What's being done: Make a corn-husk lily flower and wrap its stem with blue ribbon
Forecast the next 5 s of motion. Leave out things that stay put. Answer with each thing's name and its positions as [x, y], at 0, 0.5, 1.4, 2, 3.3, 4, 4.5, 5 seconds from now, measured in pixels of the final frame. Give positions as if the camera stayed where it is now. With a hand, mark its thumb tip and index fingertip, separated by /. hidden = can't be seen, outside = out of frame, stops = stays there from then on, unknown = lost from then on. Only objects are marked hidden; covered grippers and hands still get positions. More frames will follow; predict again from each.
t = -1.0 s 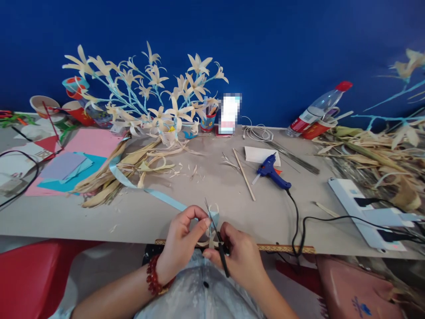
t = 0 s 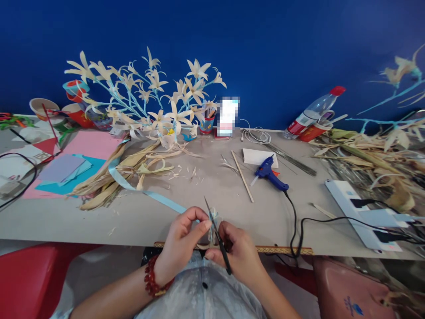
corn-husk lily with blue stem: [211, 239] [212, 240] [206, 243] [208, 244] [203, 236] [191, 224] [191, 231] [185, 230]
black-handled scissors: [218, 237] [221, 238] [227, 232] [228, 231] [233, 197] [238, 194] stops
left hand: [209, 220]/[207, 226] [210, 221]/[208, 227] [211, 218]/[207, 220] [213, 219]/[209, 221] [209, 213]/[206, 216] [200, 203]/[196, 206] [208, 215]/[206, 214] [208, 220]/[205, 223]
right hand: [204, 251]/[226, 246] [209, 256]/[225, 245] [216, 251]/[234, 241] [216, 248]/[234, 240] [232, 206]/[242, 201] [217, 208]/[211, 204] [214, 210]/[208, 213] [213, 218]/[212, 222]

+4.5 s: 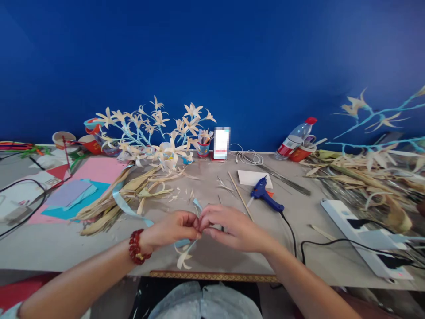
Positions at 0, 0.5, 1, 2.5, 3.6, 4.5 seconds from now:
corn-husk lily with blue stem: [186, 253] [180, 253] [197, 203] [199, 195] [195, 195] [195, 194]
left hand: [202, 237]/[201, 236] [201, 241]/[199, 245] [203, 218]/[204, 216] [208, 206]/[208, 204] [204, 203]/[203, 201] [204, 202]/[203, 201]
right hand: [206, 231]/[201, 235] [207, 240]/[206, 245] [211, 217]/[213, 220] [216, 205]/[216, 210] [262, 204]/[260, 200] [269, 198]/[266, 190]

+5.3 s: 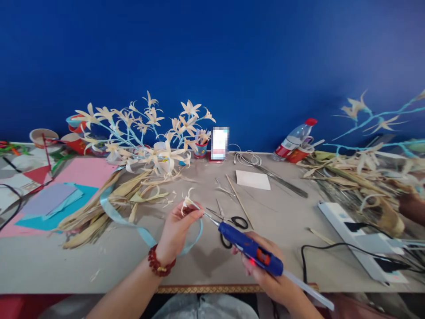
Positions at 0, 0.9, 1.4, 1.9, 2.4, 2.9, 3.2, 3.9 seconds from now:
blue hot glue gun: [249, 247] [240, 244] stops
right hand: [243, 260]/[237, 251] [241, 253]/[237, 247] [241, 251]/[237, 245] [241, 251]/[238, 249] stops

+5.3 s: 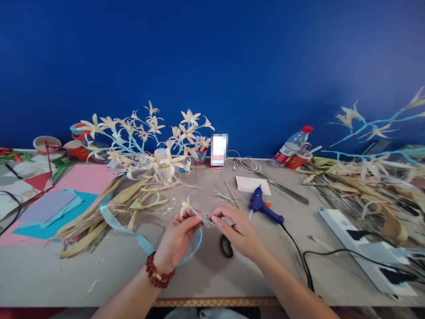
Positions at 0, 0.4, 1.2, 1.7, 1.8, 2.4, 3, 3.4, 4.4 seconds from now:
corn-husk lily with blue stem: [189, 209] [190, 209] [188, 209] [188, 211] [188, 211] [189, 213] [190, 216] [192, 220] [196, 218]
left hand: [201, 217]/[198, 217] [202, 216]/[199, 218] [201, 216]/[198, 216] [201, 218]/[199, 217] [201, 218]/[199, 217] [202, 220]/[202, 219] [204, 222]/[204, 222] [205, 222]/[207, 222] [208, 223]/[209, 224]
right hand: [215, 218]/[210, 223] [212, 220]/[210, 229] [210, 226]/[207, 227] [209, 224]/[208, 227] [209, 223]/[208, 228] [208, 226]/[209, 226] [210, 224]/[212, 230] stops

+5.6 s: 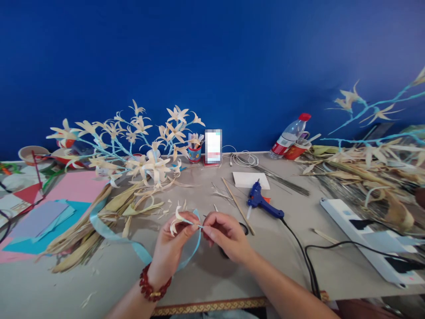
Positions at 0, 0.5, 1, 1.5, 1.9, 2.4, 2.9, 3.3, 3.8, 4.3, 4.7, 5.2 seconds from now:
right hand: [205, 227]/[207, 235] [209, 221]/[206, 232] [212, 216]/[202, 231] [212, 216]/[202, 222] [207, 232]/[205, 230] [212, 216]/[208, 221] [209, 219]/[210, 227] [220, 204]/[225, 220] [218, 204]/[225, 221] [218, 203]/[221, 208] [219, 202]/[224, 213] [215, 205]/[216, 213]

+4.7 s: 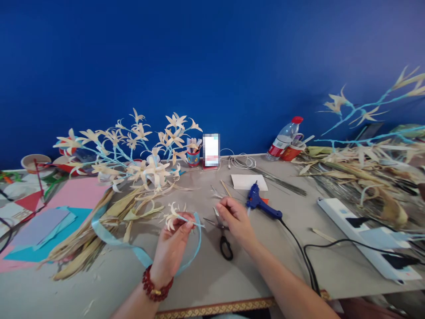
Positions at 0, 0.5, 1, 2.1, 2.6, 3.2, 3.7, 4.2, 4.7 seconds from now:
corn-husk lily with blue stem: [177, 217] [177, 216] [177, 216] [177, 226] [176, 226] [182, 225] [187, 225] [189, 221] [191, 223]
left hand: [190, 222]/[189, 222] [191, 222]/[188, 223] [191, 222]/[189, 222] [193, 228]/[194, 229] [192, 228]/[193, 229] [197, 228]/[197, 228] [200, 229]/[200, 230] [200, 228]/[200, 224] [198, 230]/[198, 223]
right hand: [218, 204]/[223, 215] [213, 206]/[215, 214] [215, 206]/[226, 222] [220, 200]/[220, 208] [219, 203]/[222, 220] [204, 237]/[205, 231] [207, 227]/[207, 235] [207, 229]/[206, 233] [205, 228]/[203, 224]

